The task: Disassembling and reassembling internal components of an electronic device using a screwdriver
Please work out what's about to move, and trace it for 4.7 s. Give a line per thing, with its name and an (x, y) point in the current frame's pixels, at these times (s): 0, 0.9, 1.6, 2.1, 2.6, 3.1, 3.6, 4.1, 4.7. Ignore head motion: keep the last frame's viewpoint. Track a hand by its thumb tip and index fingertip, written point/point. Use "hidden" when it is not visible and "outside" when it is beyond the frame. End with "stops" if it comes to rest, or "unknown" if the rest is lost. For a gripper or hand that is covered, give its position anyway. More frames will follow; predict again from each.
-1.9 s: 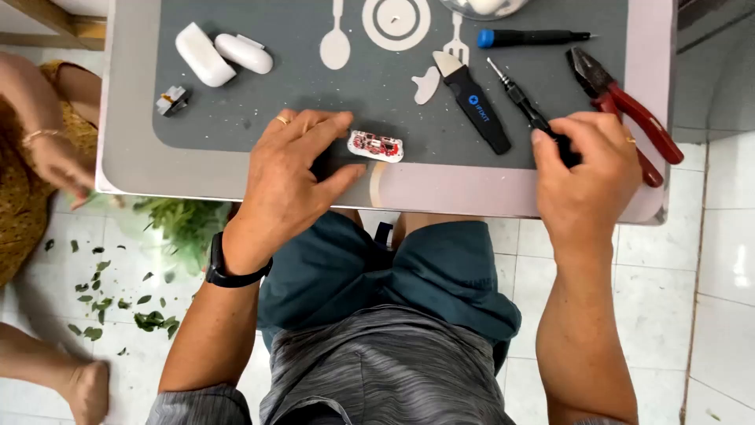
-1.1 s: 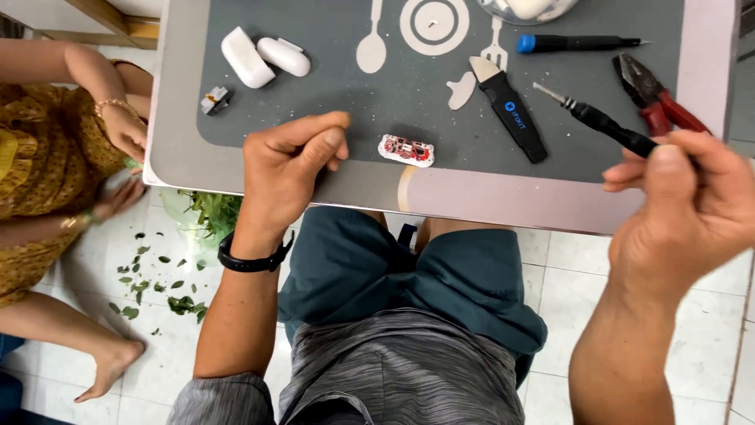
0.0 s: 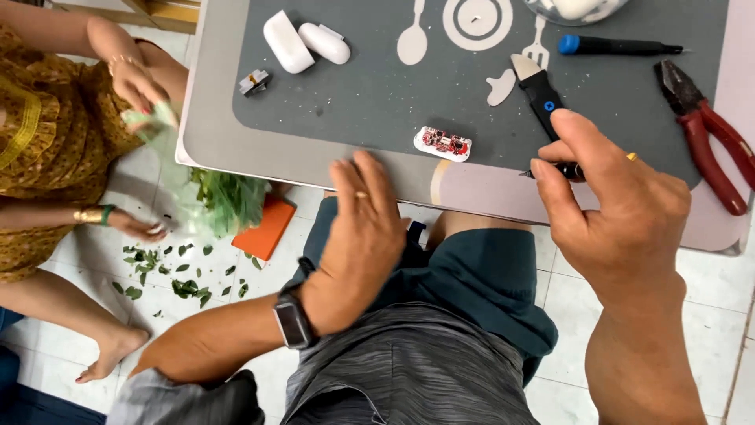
black precision screwdriver: (576, 172) (571, 172) (576, 167) (583, 170) (580, 172) (582, 128) (531, 136) (494, 129) (485, 137)
white earbud case insert with red circuit board: (442, 143) (442, 143) (442, 143) (442, 143) (442, 138) (439, 133) (427, 122) (426, 104) (438, 96)
left hand: (408, 215)/(375, 161) (316, 182)/(376, 182) (351, 249)/(326, 252) (388, 239)/(362, 256) (418, 139)/(422, 124) (425, 150)/(423, 121) (412, 135)/(411, 130) (409, 123)/(408, 104) (430, 128)/(414, 86)
right hand: (552, 150)/(562, 120) (559, 157)/(594, 116) (563, 150)/(611, 109) (575, 153)/(622, 112) (569, 158)/(613, 115) (566, 118)/(629, 76) (477, 140)/(498, 82) (437, 126)/(437, 106) (459, 123)/(452, 108)

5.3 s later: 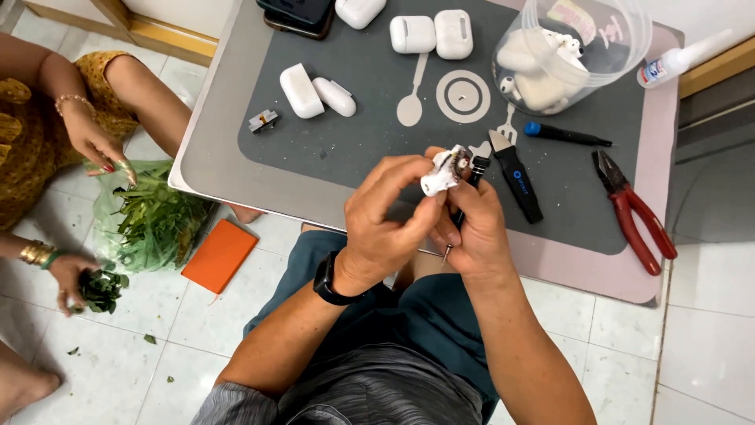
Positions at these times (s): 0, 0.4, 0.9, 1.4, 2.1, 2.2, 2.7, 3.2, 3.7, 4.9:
black precision screwdriver: (464, 203) (467, 201) (469, 203) (465, 204) (469, 205) (470, 207) (471, 209) (473, 210) (476, 208) (480, 210)
white earbud case insert with red circuit board: (446, 170) (445, 171) (444, 171) (435, 171) (431, 173) (432, 175) (433, 176) (434, 175) (433, 172) (439, 171)
left hand: (442, 188)/(432, 161) (438, 188)/(432, 168) (442, 191)/(430, 171) (429, 188)/(421, 165) (426, 190)/(415, 161) (423, 191)/(412, 161) (428, 194)/(417, 164) (425, 194)/(412, 159) (428, 192)/(418, 158) (435, 194)/(423, 155)
right hand: (445, 173)/(437, 187) (441, 175)/(439, 188) (448, 173)/(438, 194) (444, 178)/(429, 158) (445, 185)/(439, 149) (446, 182)/(440, 147) (448, 185)/(440, 152) (449, 187)/(444, 150) (450, 187)/(448, 156) (456, 186)/(455, 158)

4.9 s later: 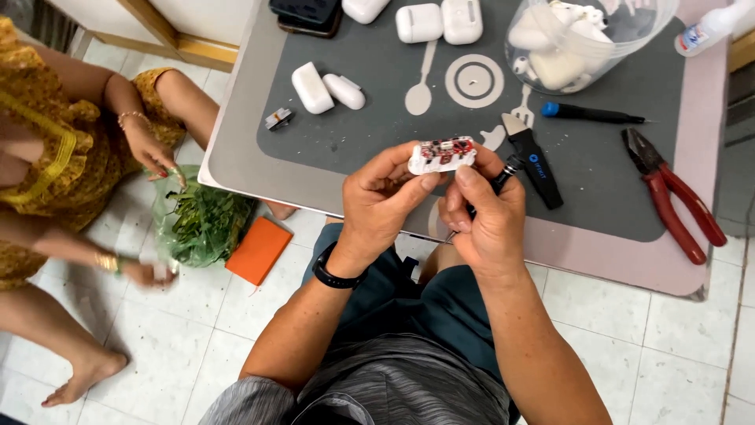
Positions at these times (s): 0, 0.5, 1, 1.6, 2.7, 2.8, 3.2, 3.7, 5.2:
black precision screwdriver: (488, 194) (491, 193) (502, 189) (569, 176) (514, 191) (514, 191) (516, 194) (517, 192) hidden
white earbud case insert with red circuit board: (442, 155) (442, 156) (437, 163) (431, 196) stops
left hand: (438, 178)/(426, 140) (438, 181)/(426, 140) (431, 188)/(421, 158) (423, 213)/(417, 189) (420, 209)/(417, 190) stops
right hand: (462, 170)/(462, 141) (462, 170)/(460, 143) (468, 171)/(468, 141) (554, 162)/(563, 118) (490, 174)/(511, 153) (490, 173)/(510, 152) (491, 177)/(513, 154) (492, 174)/(512, 153) (450, 184)/(464, 175)

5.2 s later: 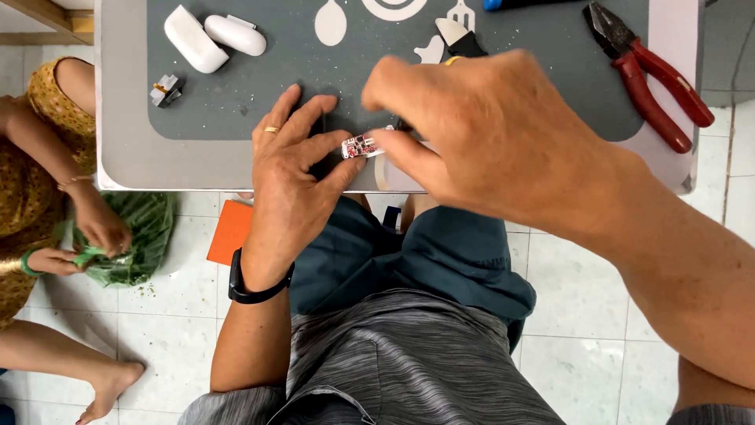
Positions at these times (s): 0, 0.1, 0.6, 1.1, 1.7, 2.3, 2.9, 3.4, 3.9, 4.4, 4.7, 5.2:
black precision screwdriver: hidden hidden hidden hidden hidden hidden hidden (415, 115) (420, 109) (419, 107) (428, 114) (431, 114)
left hand: (360, 157)/(354, 141) (359, 160)/(353, 141) (358, 157)/(354, 138) (362, 155)/(358, 138) (361, 154)/(357, 137) (360, 156)/(356, 139) (359, 158)/(353, 135) (362, 164)/(347, 133) (339, 161)/(338, 152) (318, 147)/(324, 142) (320, 149)/(318, 138) (333, 154)/(328, 141)
right hand: (379, 124)/(390, 108) (381, 94)/(401, 106) (384, 102)/(399, 90) (367, 89)/(407, 78) (393, 77)/(412, 82) (369, 110)/(394, 74) (414, 94)/(370, 51) (398, 114)/(358, 43) (415, 89)/(373, 57) (393, 116)/(356, 42) (414, 101)/(365, 58) (414, 104)/(373, 59)

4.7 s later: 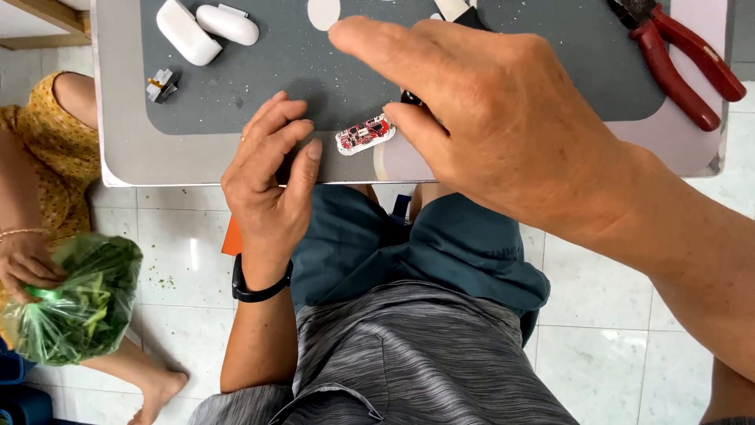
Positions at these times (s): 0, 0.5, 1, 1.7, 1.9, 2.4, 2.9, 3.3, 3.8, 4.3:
left hand: (313, 141)/(311, 129) (326, 146)/(320, 133) (346, 158)/(328, 132) stops
right hand: (404, 87)/(346, 41) (404, 90)/(355, 43) (410, 82)/(358, 40) (409, 72)/(350, 34) (401, 86)/(345, 48) (397, 85)/(349, 50) (377, 102)/(354, 59) (389, 86)/(361, 54) (414, 77)/(368, 48) (401, 76)/(369, 51)

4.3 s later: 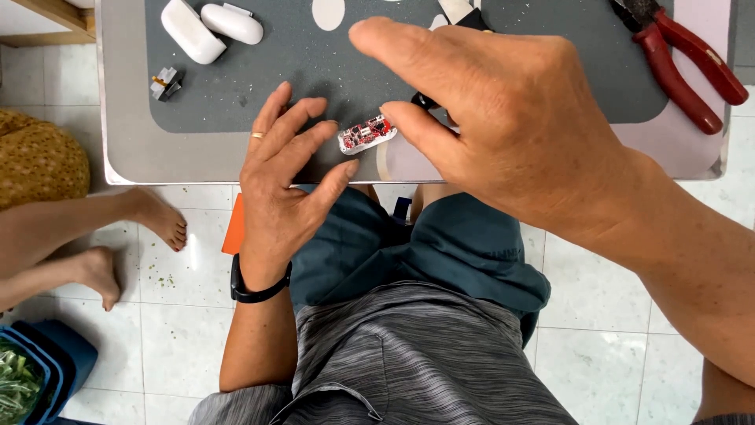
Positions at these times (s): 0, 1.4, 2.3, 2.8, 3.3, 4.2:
black precision screwdriver: (432, 102) (490, 110) (476, 193) (539, 167) (544, 144) (457, 110)
left hand: (353, 160)/(336, 130) (397, 141)/(394, 140) (407, 168)/(405, 165) (464, 149)/(462, 150) (457, 145)/(454, 139) (389, 138)/(373, 122)
right hand: (406, 75)/(374, 49) (444, 94)/(467, 8) (461, 187)/(464, 163) (521, 155)/(541, 110) (539, 129)/(542, 87) (428, 100)/(401, 51)

